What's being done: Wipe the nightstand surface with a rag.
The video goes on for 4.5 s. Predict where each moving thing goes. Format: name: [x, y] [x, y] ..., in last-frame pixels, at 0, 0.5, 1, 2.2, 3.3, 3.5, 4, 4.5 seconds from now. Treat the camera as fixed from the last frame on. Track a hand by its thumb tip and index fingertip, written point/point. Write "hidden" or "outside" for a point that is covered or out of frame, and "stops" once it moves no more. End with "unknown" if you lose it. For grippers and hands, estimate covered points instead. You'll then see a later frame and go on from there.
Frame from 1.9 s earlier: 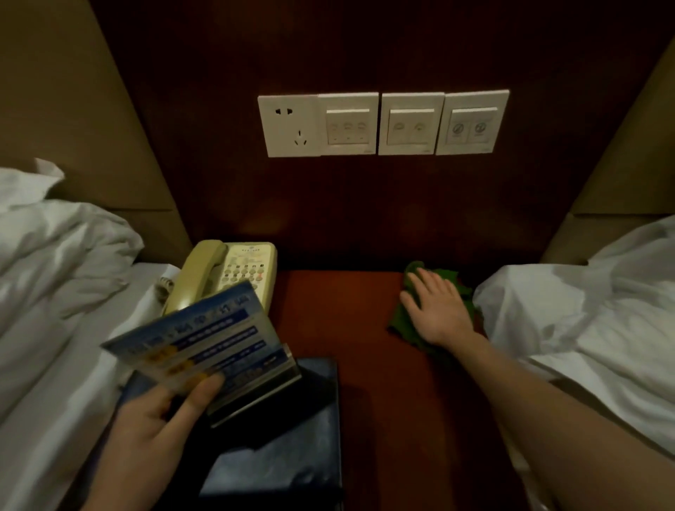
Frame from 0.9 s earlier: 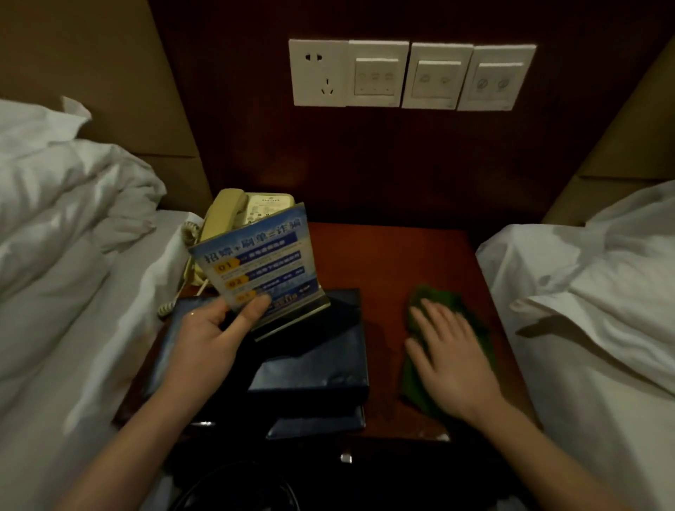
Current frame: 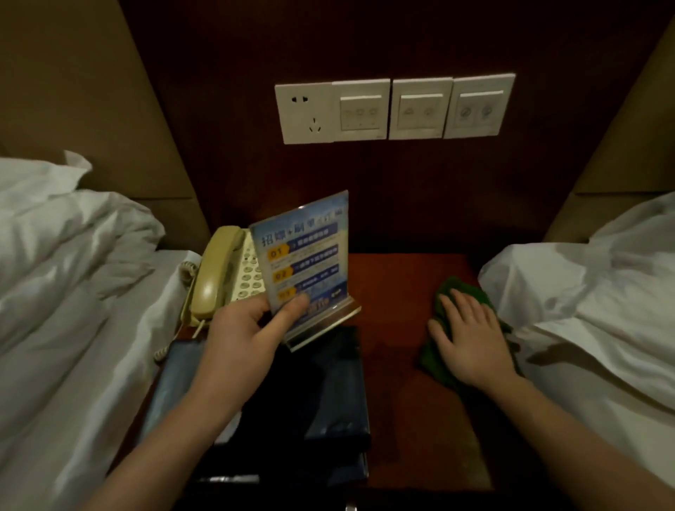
green rag: [462, 331] [458, 307] [451, 361] [465, 429] [387, 407] [385, 411] [367, 412] [320, 415]
blue sign in acrylic stand: [306, 269] [367, 231] [449, 231] [453, 239] stops
dark leather tissue box: [269, 400] [269, 400] [269, 400] [340, 337] [469, 333] stops
dark leather notepad holder: [329, 470] [329, 470] [329, 470] [329, 470] [329, 470] [329, 470] [266, 430] [24, 427]
left hand: [301, 299]/[305, 304] [362, 256]/[362, 260] [434, 259]/[431, 254] [370, 402]/[362, 340] outside/[298, 433] [279, 492]/[286, 461] [251, 470]/[237, 509] outside/[23, 466]
right hand: [435, 317]/[443, 295] [441, 292]/[447, 273] [408, 398]/[412, 366] [425, 428]/[424, 399] [354, 423]/[350, 379] [355, 422]/[351, 380] [337, 427]/[336, 381] [278, 415]/[298, 372]

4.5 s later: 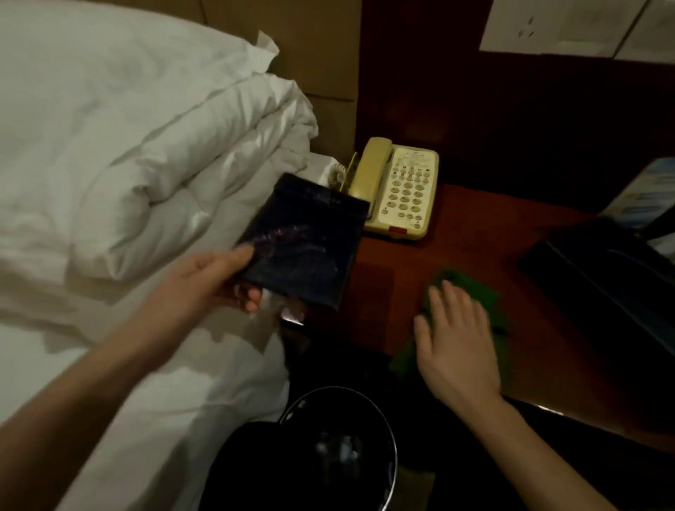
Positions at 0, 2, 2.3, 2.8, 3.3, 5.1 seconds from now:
green rag: [459, 327] [400, 300] [461, 326] [463, 278] [459, 270] hidden
dark leather notepad holder: [304, 240] [647, 297] stops
cream telephone base: [399, 192] [399, 192] [399, 192] [395, 195] [408, 192] [494, 218]
cream telephone handset: [370, 174] [370, 174] [370, 174] [367, 180] [382, 176] [460, 198]
left hand: [250, 246]/[262, 279] [353, 234]/[346, 219] [380, 217]/[351, 201] [386, 190]/[334, 176] [408, 189]/[375, 196] [457, 205]/[449, 203]
right hand: [423, 314]/[437, 286] [366, 292]/[374, 261] [426, 313]/[442, 279] [434, 261]/[448, 234] [431, 251]/[445, 225] unknown

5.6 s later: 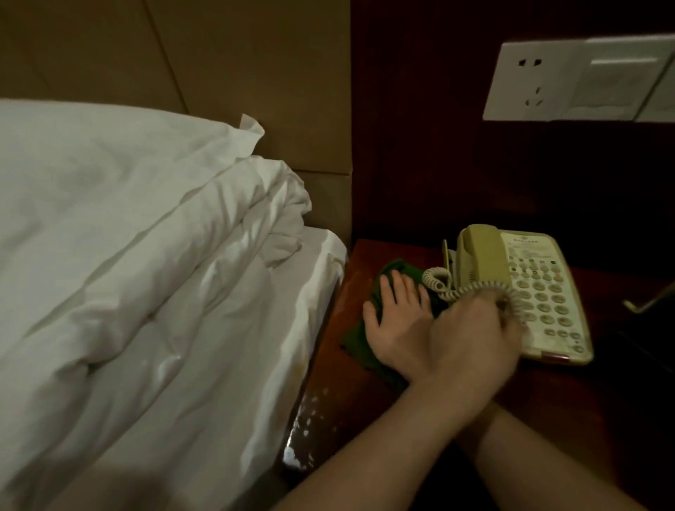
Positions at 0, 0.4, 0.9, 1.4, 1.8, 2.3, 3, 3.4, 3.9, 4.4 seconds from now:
green rag: hidden hidden [387, 312] [357, 307] [370, 278] [381, 295] [383, 296] [366, 278] [366, 293] [391, 311]

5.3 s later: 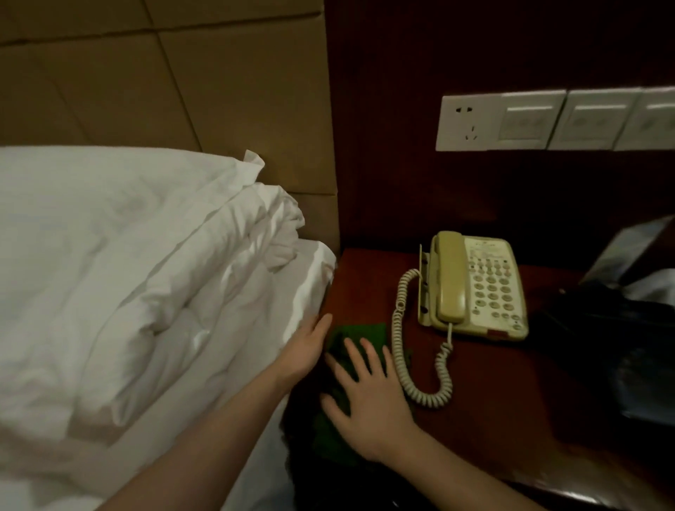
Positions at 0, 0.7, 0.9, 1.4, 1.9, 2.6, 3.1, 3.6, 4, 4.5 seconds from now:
green rag: [353, 390] [488, 415] [490, 410] [489, 410] [487, 401] [473, 348] [464, 333] [459, 325] [485, 366] [485, 347]
cream telephone base: [478, 287] [478, 286] [480, 286] [474, 282] [394, 269] [393, 281] stops
cream telephone handset: [450, 276] [451, 276] [451, 275] [448, 267] [367, 258] [365, 273] [366, 271] [365, 274] [362, 264] [375, 281]
left hand: [332, 311]/[331, 313] [455, 273]/[407, 282] [467, 279]/[422, 281] [470, 269]/[421, 273] [379, 264]/[357, 276] [374, 283]/[356, 289] [370, 279]/[354, 284] [373, 278]/[344, 250] [378, 262]/[363, 258] [366, 259]/[394, 269]
right hand: [324, 392]/[329, 350] [460, 440]/[448, 392] [456, 430]/[441, 384] [454, 431]/[440, 385] [450, 405]/[438, 364] [447, 336]/[447, 308] [437, 317]/[440, 294] [433, 312]/[437, 289] [458, 346]/[455, 322] [501, 314]/[487, 302]

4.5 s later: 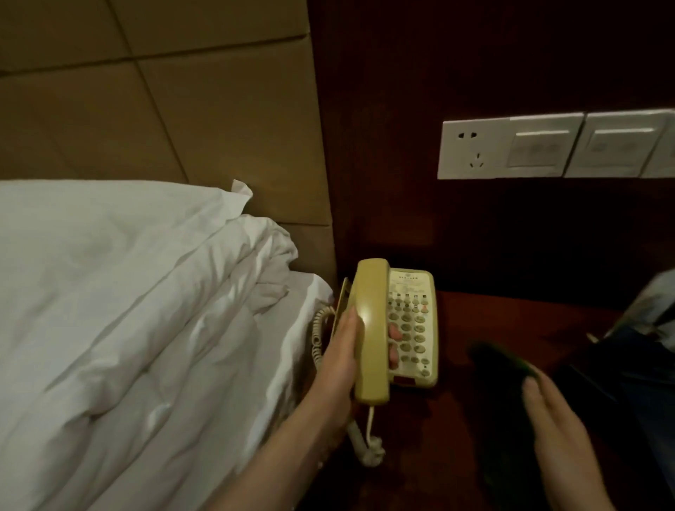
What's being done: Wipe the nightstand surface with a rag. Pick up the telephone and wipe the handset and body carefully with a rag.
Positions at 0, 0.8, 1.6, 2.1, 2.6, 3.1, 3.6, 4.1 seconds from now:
green rag: [504, 416] [405, 399] [350, 370] [355, 377] [389, 372] [405, 355] [432, 387] [431, 383]
cream telephone handset: [371, 331] [399, 395] [352, 368] [357, 380] [367, 408] [377, 429] [389, 432] [385, 419]
left hand: [360, 306]/[394, 315] [349, 348]/[403, 351] [315, 335]/[372, 337] [318, 338]/[375, 342] [348, 363]/[393, 354] [385, 381]/[417, 396] [414, 406]/[423, 406] [401, 400]/[422, 391]
right hand: [521, 375]/[504, 359] [406, 442]/[384, 387] [359, 408]/[343, 374] [344, 419]/[339, 378] [373, 398]/[373, 357] [395, 371]/[392, 333] [423, 356]/[426, 321] [433, 346]/[428, 320]

